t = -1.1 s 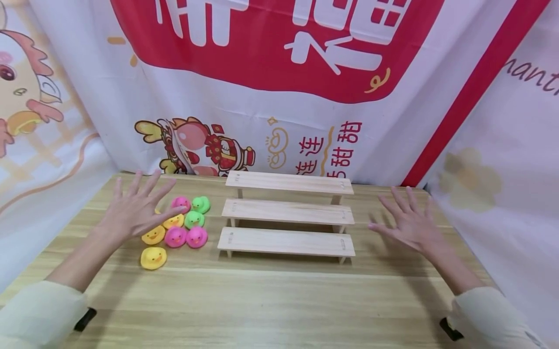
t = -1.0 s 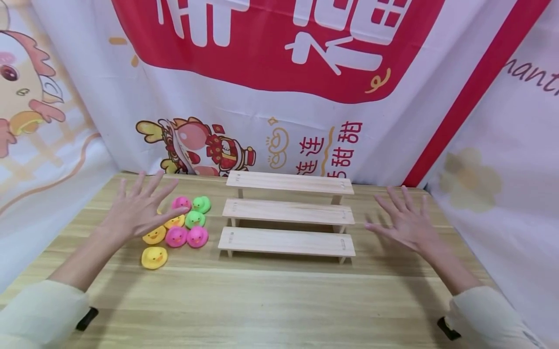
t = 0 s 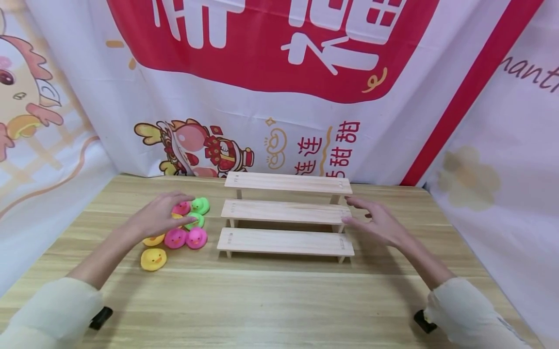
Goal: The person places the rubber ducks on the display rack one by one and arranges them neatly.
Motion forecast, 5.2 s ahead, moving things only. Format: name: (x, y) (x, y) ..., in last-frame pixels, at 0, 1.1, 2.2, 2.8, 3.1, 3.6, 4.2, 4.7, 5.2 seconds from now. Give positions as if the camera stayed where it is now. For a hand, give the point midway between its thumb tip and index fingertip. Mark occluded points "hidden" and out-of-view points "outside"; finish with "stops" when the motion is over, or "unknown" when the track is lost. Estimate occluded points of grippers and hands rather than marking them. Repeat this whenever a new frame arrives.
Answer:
green rubber duck: (196, 221) (197, 220) (197, 214) (202, 203) (205, 198) (209, 191) (219, 182) (231, 178) (245, 178)
left hand: (193, 209) (196, 219) (196, 213) (201, 200) (205, 194) (209, 187) (217, 178) (229, 174) (243, 174)

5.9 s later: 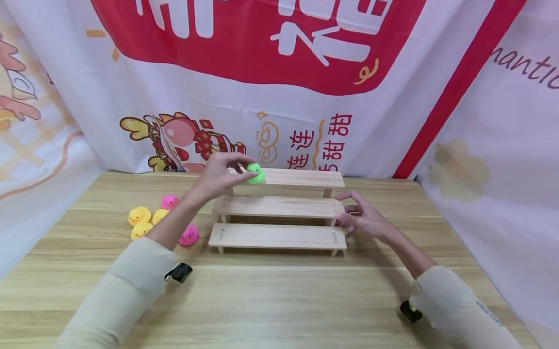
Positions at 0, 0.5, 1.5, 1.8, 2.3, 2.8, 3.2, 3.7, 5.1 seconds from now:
green rubber duck: (255, 174) (267, 174) (288, 174) (296, 173) (309, 175) (316, 174) stops
left hand: (253, 169) (263, 168) (286, 169) (294, 168) (308, 171) (316, 170) (319, 171) (319, 171) (307, 173)

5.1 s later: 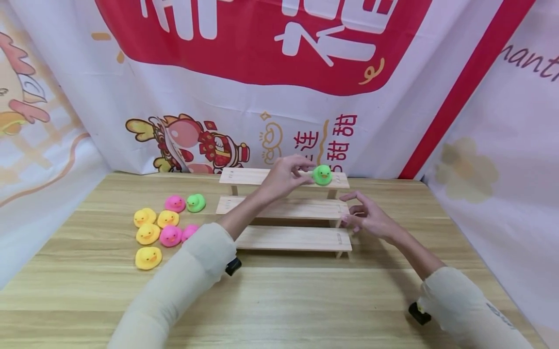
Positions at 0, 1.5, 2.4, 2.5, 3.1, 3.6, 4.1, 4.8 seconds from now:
left hand: (311, 174) (229, 181) (185, 188) (182, 190) (180, 199) stops

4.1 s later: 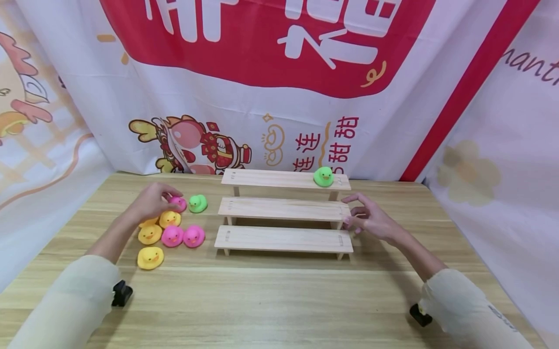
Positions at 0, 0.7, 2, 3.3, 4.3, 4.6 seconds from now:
pink rubber duck: (177, 205) (178, 203) (191, 187) (214, 170) (247, 170) (258, 172)
left hand: (179, 203) (178, 200) (188, 184) (213, 166) (246, 166) (256, 168)

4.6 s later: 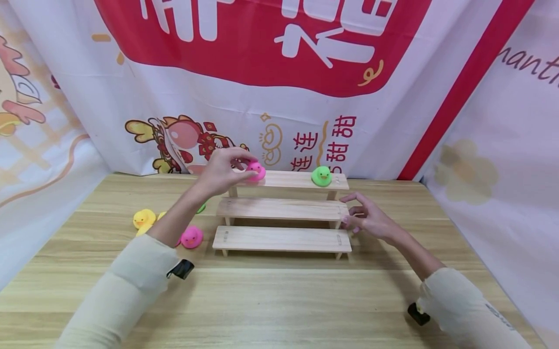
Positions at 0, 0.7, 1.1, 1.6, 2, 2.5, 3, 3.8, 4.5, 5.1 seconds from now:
pink rubber duck: (255, 173) (270, 175) (279, 175) (286, 176) stops
left hand: (253, 168) (269, 170) (278, 171) (285, 173) (286, 173) (286, 173) (287, 173) (266, 173) (231, 183) (196, 192)

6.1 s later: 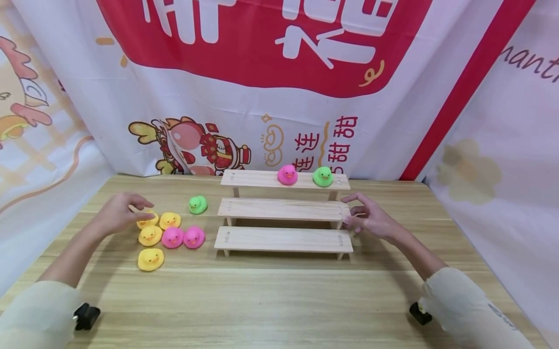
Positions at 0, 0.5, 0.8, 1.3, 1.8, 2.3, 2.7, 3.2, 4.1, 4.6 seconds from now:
yellow rubber duck: (148, 219) (147, 219) (147, 219) (157, 208) (165, 202) (176, 203) (183, 198) (195, 189) (207, 183) (214, 176)
left hand: (152, 212) (148, 217) (148, 215) (157, 205) (165, 198) (175, 198) (183, 194) (192, 187) (206, 180) (212, 174)

